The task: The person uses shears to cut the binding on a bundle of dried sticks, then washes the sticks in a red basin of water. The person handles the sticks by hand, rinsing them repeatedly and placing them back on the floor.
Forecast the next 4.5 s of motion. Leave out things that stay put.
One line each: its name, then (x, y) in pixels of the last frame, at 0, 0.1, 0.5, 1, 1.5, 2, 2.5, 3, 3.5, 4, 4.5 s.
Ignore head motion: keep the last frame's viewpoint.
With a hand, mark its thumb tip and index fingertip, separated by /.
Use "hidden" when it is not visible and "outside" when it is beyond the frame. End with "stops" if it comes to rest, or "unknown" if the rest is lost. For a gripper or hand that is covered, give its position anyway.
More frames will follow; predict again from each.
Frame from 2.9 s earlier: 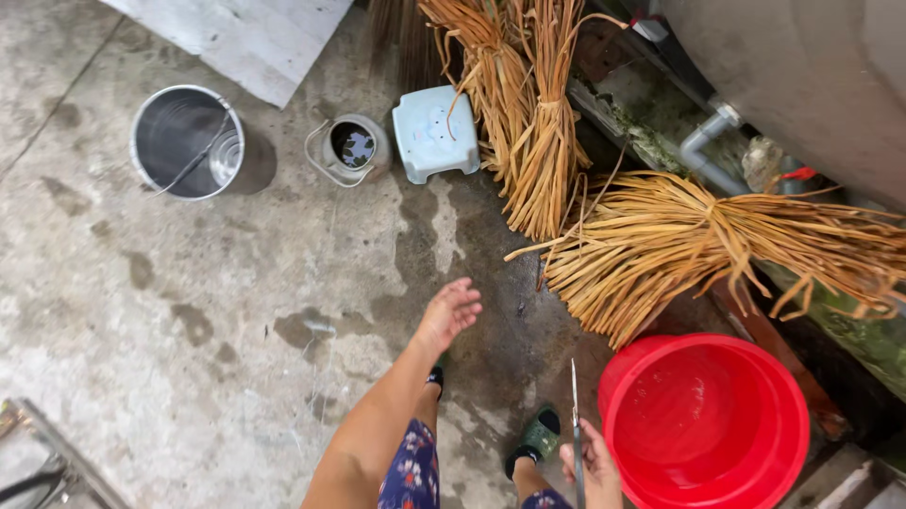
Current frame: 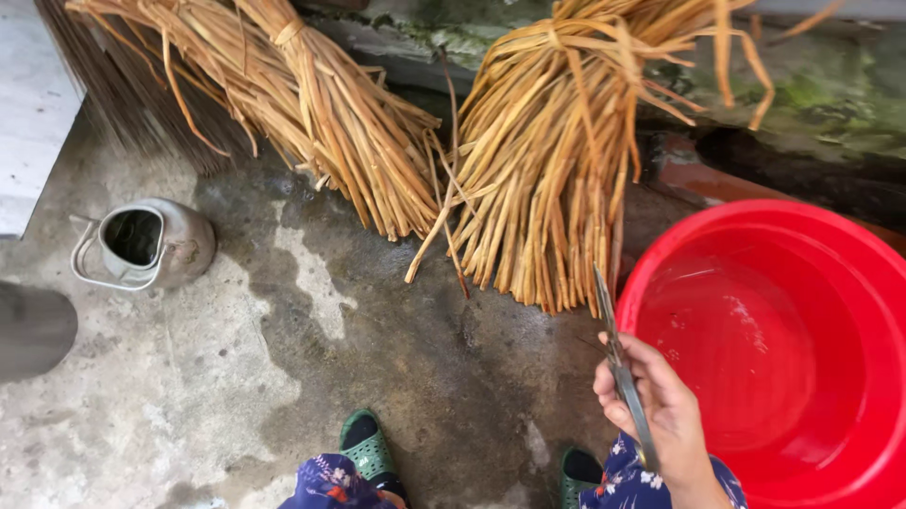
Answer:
metal shears: (624, 379) (667, 401) (718, 414) (689, 401) (694, 406) (667, 364) (560, 331) (538, 391) (502, 385) (485, 387) (567, 347)
bundle of dried sticks: (552, 148) (552, 148) (552, 148) (552, 148) (584, 123) (476, 122) (482, 352) (487, 384) (415, 374) (380, 401) (282, 466)
right hand: (610, 407)/(616, 340) (649, 445)/(658, 366) (713, 461)/(703, 365) (703, 460)/(666, 371) (712, 472)/(667, 385) (643, 386)/(657, 314) (500, 320)/(533, 254) (488, 381)/(515, 327) (460, 383)/(479, 324) (447, 401)/(449, 343) (519, 385)/(534, 343)

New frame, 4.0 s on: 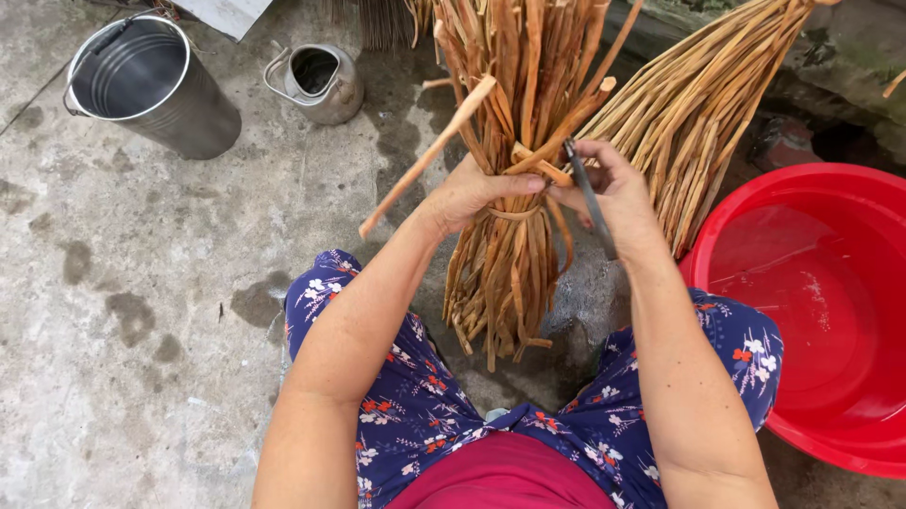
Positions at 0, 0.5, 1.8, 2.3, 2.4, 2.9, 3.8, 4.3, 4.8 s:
metal shears: (587, 195) (668, 166) (571, 226) (659, 220) (651, 221) (644, 203) (633, 175) (619, 199) (611, 208)
bundle of dried sticks: (512, 170) (452, 159) (546, 164) (613, 196) (590, 195) (597, 158) (548, 169) (564, 170) (559, 172)
left hand: (533, 182)/(536, 145) (458, 110)/(466, 96) (581, 175)/(572, 145) (565, 217)/(563, 181) (576, 224)/(588, 178) (610, 198)/(600, 143) (587, 165)/(579, 144) (596, 166)/(601, 151) (601, 161)/(597, 153)
right hand: (556, 196)/(569, 156) (619, 190)/(638, 169) (531, 213)/(580, 147) (636, 190)/(623, 138) (620, 191)/(608, 146) (624, 172)/(659, 124) (592, 178)/(611, 161) (574, 204)/(595, 184) (578, 203)/(600, 183)

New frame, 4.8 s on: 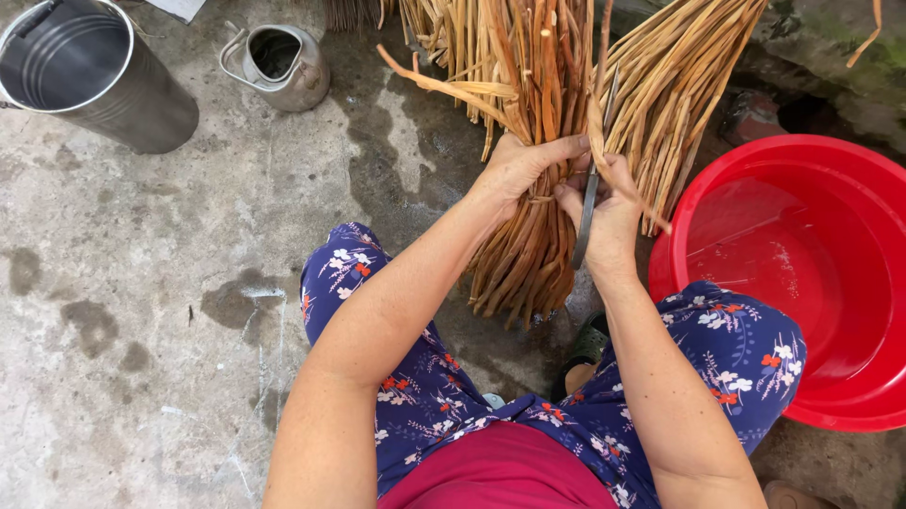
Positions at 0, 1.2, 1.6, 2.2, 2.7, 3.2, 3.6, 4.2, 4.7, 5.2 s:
metal shears: (592, 191) (594, 210) (545, 195) (543, 199) (559, 222) (613, 213) (614, 206) (495, 264) (479, 272) (486, 263)
bundle of dried sticks: (538, 156) (527, 142) (523, 142) (527, 132) (499, 128) (491, 105) (501, 145) (507, 223) (513, 231) (511, 235)
dried binding strand: hidden hidden hidden hidden hidden hidden hidden (439, 232) (435, 243) (438, 253)
left hand: (580, 143)/(576, 135) (564, 125)/(552, 121) (567, 125)/(557, 123) (566, 125)/(557, 110) (534, 107)/(521, 93) (514, 59)/(517, 59) (424, 104)/(443, 99) (424, 231)/(430, 229) (444, 253)/(437, 246) (437, 248)/(438, 252)
right hand: (558, 187)/(580, 166) (567, 181)/(595, 163) (546, 193)/(560, 175) (548, 196)/(552, 178) (516, 215)/(527, 197) (552, 227)/(554, 210) (555, 233)/(562, 222) (481, 288)/(488, 278) (469, 298)/(475, 289) (470, 292)/(475, 282)

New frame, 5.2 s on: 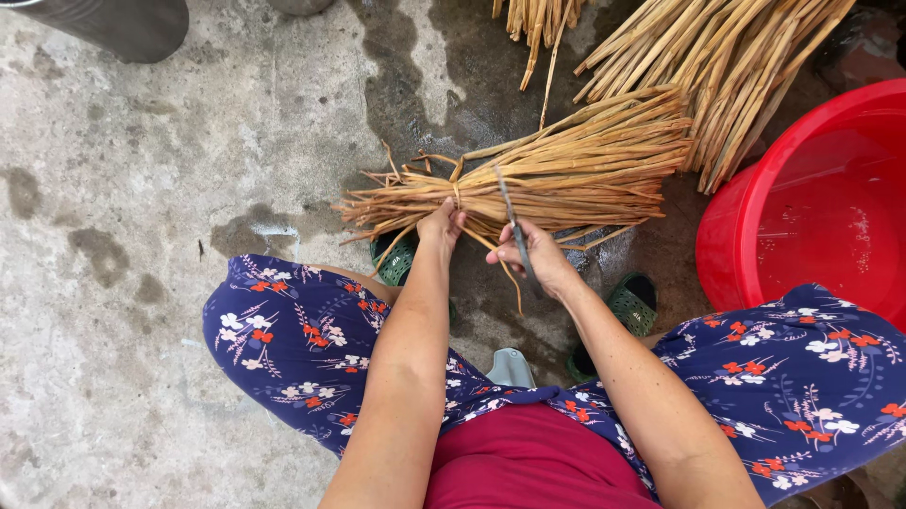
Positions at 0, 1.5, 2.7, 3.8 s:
metal shears: (518, 233) (561, 223) (667, 252) (646, 265)
bundle of dried sticks: (538, 177) (517, 180) (539, 187) (539, 187)
bundle of dried sticks: (722, 64) (722, 64) (722, 64) outside
dried binding strand: (457, 195) (443, 225) (546, 316) (546, 316)
left hand: (457, 190)/(457, 194) (448, 142)/(436, 139) (563, 296)/(573, 270) (475, 256)/(494, 207)
right hand: (491, 248)/(498, 237) (539, 225)/(545, 220) (631, 249)/(660, 253) outside

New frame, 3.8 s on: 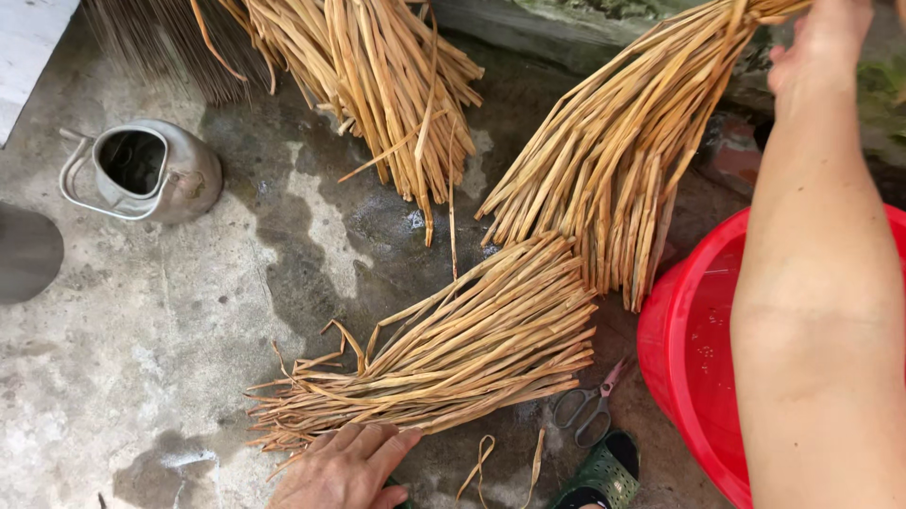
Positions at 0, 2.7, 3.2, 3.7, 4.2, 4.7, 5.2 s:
bundle of dried sticks: (637, 141) (449, 153) stops
red plastic basin: (715, 353) (715, 353) (715, 353) (715, 353) (812, 353) (793, 341) (806, 350)
left hand: (401, 494)/(414, 424) (240, 339)/(239, 300) outside (437, 387)/(438, 365) (593, 390)/(596, 373) (599, 428)/(584, 381) (617, 414)/(592, 400)

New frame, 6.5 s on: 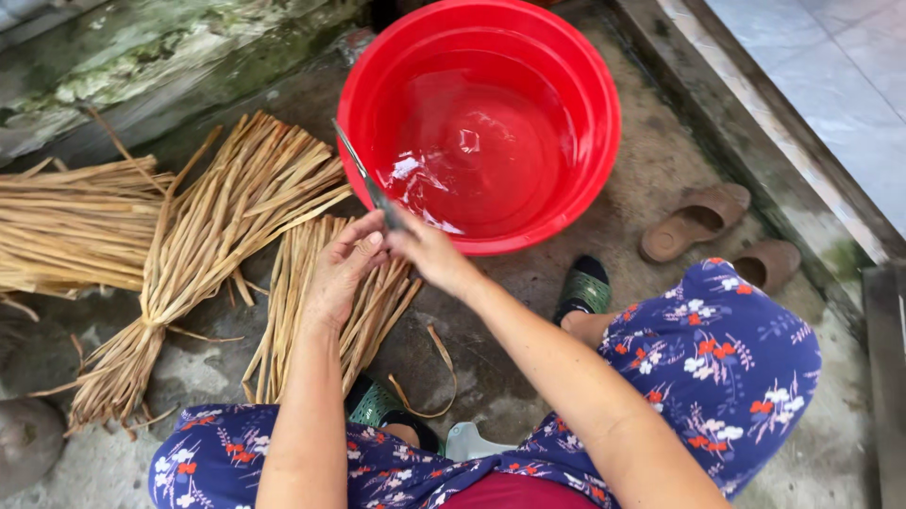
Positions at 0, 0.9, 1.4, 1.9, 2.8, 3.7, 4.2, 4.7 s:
metal shears: (374, 188) (732, 89) (824, 88) (780, 113) (780, 113) (745, 169) (727, 193) hidden
light blue plastic stool: (474, 443) (474, 443) (474, 443) (474, 443) hidden (492, 413) (509, 398) (509, 381)
brown sandal: (694, 222) (694, 222) (694, 222) (694, 222) (771, 264) (775, 262) hidden hidden
brown sandal: (764, 264) (764, 264) (764, 264) (739, 272) (839, 289) (813, 296) hidden hidden
right hand: (390, 234)/(386, 203) (746, 134)/(762, 124) (824, 168)/(837, 169) (748, 262)/(770, 273) (781, 293)/(790, 300) (716, 207)/(719, 207) unknown

